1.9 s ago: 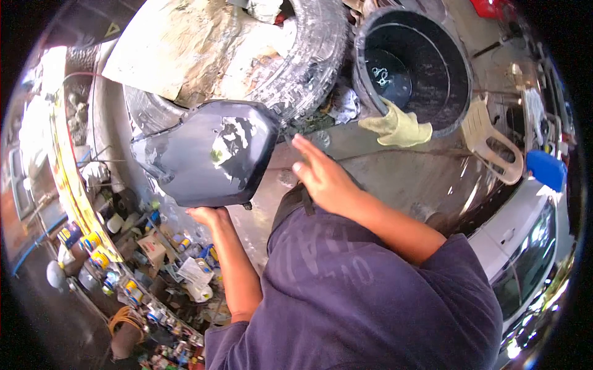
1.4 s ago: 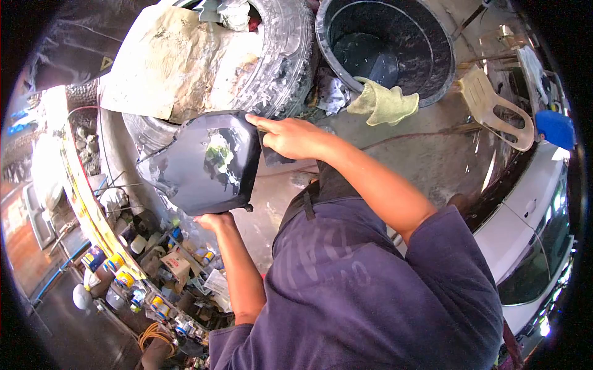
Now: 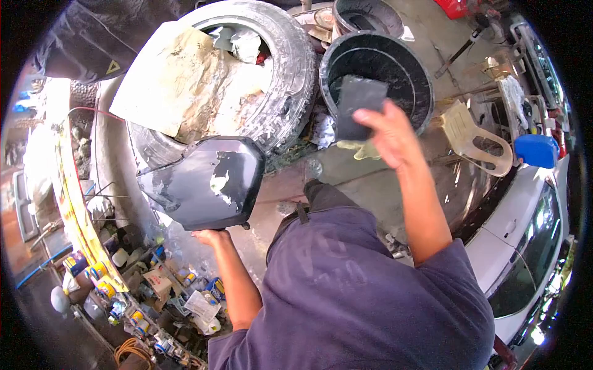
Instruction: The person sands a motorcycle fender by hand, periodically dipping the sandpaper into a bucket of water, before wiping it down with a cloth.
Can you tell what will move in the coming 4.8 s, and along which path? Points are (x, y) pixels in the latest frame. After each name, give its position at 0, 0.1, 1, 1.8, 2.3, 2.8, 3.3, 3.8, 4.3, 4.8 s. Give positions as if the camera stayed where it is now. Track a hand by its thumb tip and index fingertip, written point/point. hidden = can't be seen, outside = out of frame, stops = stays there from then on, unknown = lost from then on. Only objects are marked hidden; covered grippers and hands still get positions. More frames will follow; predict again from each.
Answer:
dark grey motorcycle fender: (204, 183) (202, 184) (200, 186) (192, 207) (204, 202) (207, 199) (208, 196) (209, 198) (203, 198) (200, 204)
dark sandpaper sheet: (359, 107) (313, 128) (262, 144) (240, 164) (239, 208) (249, 200) (240, 212) (238, 217) (237, 223) (260, 128)
left hand: (190, 232)/(194, 212) (190, 231)/(193, 210) (185, 233)/(190, 212) (242, 238)/(236, 224) (240, 232)/(238, 213) (232, 229)/(237, 218) (224, 225)/(235, 215) (220, 227)/(234, 217) (220, 227)/(231, 215) (233, 230)/(237, 222)
right hand: (360, 109)/(354, 98) (311, 131)/(306, 123) (254, 171)/(246, 150) (244, 170)/(245, 149) (246, 232)/(237, 208) (249, 188)/(249, 161) (242, 219)/(241, 191) (249, 183)/(250, 155) (243, 229)/(234, 207) (251, 153)/(252, 138)

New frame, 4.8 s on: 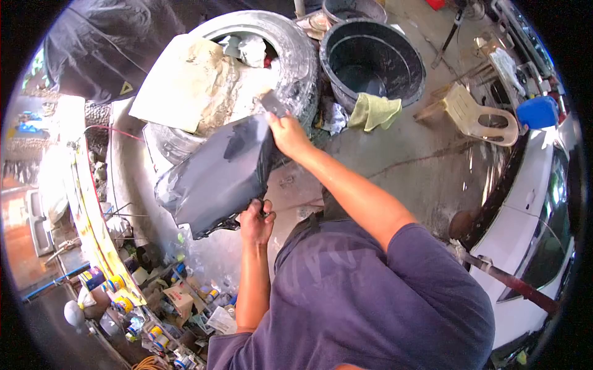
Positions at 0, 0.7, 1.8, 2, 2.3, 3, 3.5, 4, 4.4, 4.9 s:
dark grey motorcycle fender: (221, 174) (198, 135) (203, 136) stops
dark sandpaper sheet: (274, 105) (370, 159) hidden hidden hidden hidden hidden hidden hidden hidden
light green cloth: (374, 112) (374, 112) (374, 112) (381, 102) (404, 56) (471, 102) outside (316, 31) (319, 30) outside
left hand: (253, 201)/(258, 195) (215, 193)/(221, 185) (234, 204)/(226, 197) (260, 215)/(257, 207) (314, 203)/(314, 195) (466, 89)/(463, 82) outside (337, 39)/(334, 40) (348, 34)/(343, 34) outside
right hand: (267, 126)/(267, 116) (370, 167)/(371, 167) (383, 118)/(382, 94) (396, 97)/(392, 88) (455, 43)/(440, 41) (505, 107)/(492, 98) (490, 116)/(482, 111) (484, 138)/(483, 143) (454, 41)/(449, 38) (349, 16)/(338, 13)

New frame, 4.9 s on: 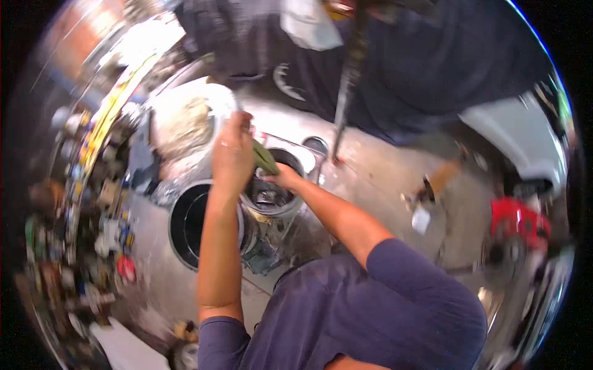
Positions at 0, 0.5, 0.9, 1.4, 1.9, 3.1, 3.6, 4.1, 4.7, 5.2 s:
light green cloth: (264, 158) (279, 175) (284, 183) (275, 174) (264, 160) (272, 162) (281, 152) (295, 137) (271, 158) (263, 219)
left hand: (243, 127)/(247, 120) (260, 165)/(283, 170) (267, 165)/(270, 166) (271, 170)/(277, 166) (282, 167)/(283, 174) (281, 158)/(282, 158) (280, 177)/(269, 179) (272, 144)/(311, 146) (289, 166)/(280, 162) (283, 179)/(276, 181)
right hand: (262, 180)/(262, 169) (283, 177)/(274, 172) (293, 200)/(276, 199) (270, 160)/(255, 166) (249, 157)/(247, 158) (242, 150)/(228, 146) (256, 160)/(258, 161) (274, 98)/(245, 106) (247, 154)/(235, 143) (262, 155)/(260, 154)

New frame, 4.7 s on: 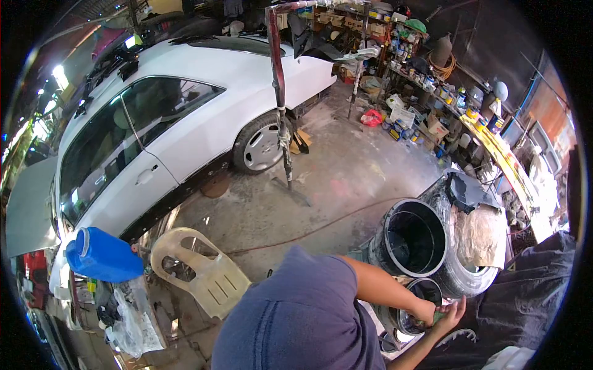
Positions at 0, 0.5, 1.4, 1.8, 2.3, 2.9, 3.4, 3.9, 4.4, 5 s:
light green cloth: (437, 316) (407, 293) (333, 236) (308, 189) (335, 151) (363, 167) (318, 191) (320, 194) (325, 192) (357, 153)
left hand: (426, 328)/(430, 321) (419, 319)/(418, 313) (324, 235)/(332, 235) (295, 191)/(303, 193) (344, 148)/(345, 150) (349, 157)/(348, 159) (316, 188)/(312, 195) (317, 192)/(317, 198) (323, 184)/(320, 186) (353, 150)/(350, 153)
right hand: (456, 303)/(465, 296) (441, 309)/(442, 307) (345, 230)/(359, 222) (316, 181)/(327, 173) (340, 159)/(344, 149) (355, 169)/(353, 165) (322, 192)/(319, 189) (321, 199)/(321, 201) (325, 203)/(322, 205) (347, 162)/(345, 161)

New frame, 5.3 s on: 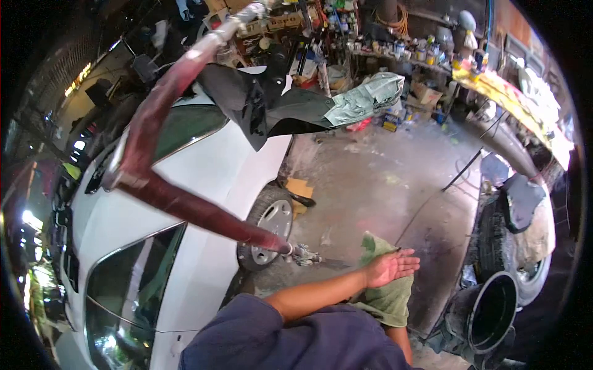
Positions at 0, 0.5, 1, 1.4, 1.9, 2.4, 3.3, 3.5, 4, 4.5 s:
light green cloth: (385, 285) (391, 301) (365, 310) (304, 302) (289, 296) (280, 287) (264, 295) (260, 316) (280, 314) (391, 282)
left hand: (402, 249)/(416, 252) (399, 312)/(410, 288) (332, 314)/(339, 309) (285, 287)/(288, 289) (282, 292)/(285, 292) (279, 291)/(283, 290) (265, 304)/(281, 309) (266, 335)/(286, 346) (312, 326)/(335, 318) (396, 293)/(405, 284)
right hand: (391, 274)/(388, 270) (394, 303)/(391, 298) (360, 303)/(359, 298) (296, 294)/(297, 292) (262, 285)/(264, 284) (257, 278)/(259, 278) (348, 299)/(350, 295) outside/(253, 351) (297, 336)/(292, 292) (411, 343)/(413, 329)

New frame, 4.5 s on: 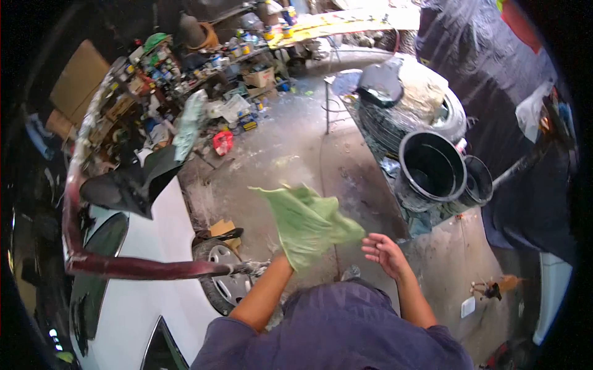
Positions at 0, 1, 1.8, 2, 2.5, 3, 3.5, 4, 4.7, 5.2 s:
dark grey motorcycle fender: (381, 83) (381, 83) (381, 83) (381, 83) (381, 83) (378, 67) (388, 56) (370, 41) (372, 35) (361, 33)
light green cloth: (308, 222) (343, 102) (392, 65) (392, 69) (386, 72) (384, 71) (385, 59) (380, 8) outside outside
left hand: (320, 225)/(321, 213) (318, 95)/(324, 96) (350, 70)/(354, 76) (360, 63)/(363, 68) (357, 73)/(362, 75) (358, 62)/(366, 63) (366, 53)/(374, 55) (349, 39)/(356, 40) (341, 37)/(351, 36) (339, 37)/(348, 35)
right hand: (378, 245)/(370, 235) (360, 92)/(344, 95) (397, 60)/(395, 64) (396, 64)/(396, 70) (385, 68)/(391, 74) (380, 67)/(389, 75) (379, 59)/(388, 61) (371, 14)/(377, 9) outside (369, 2)/outside

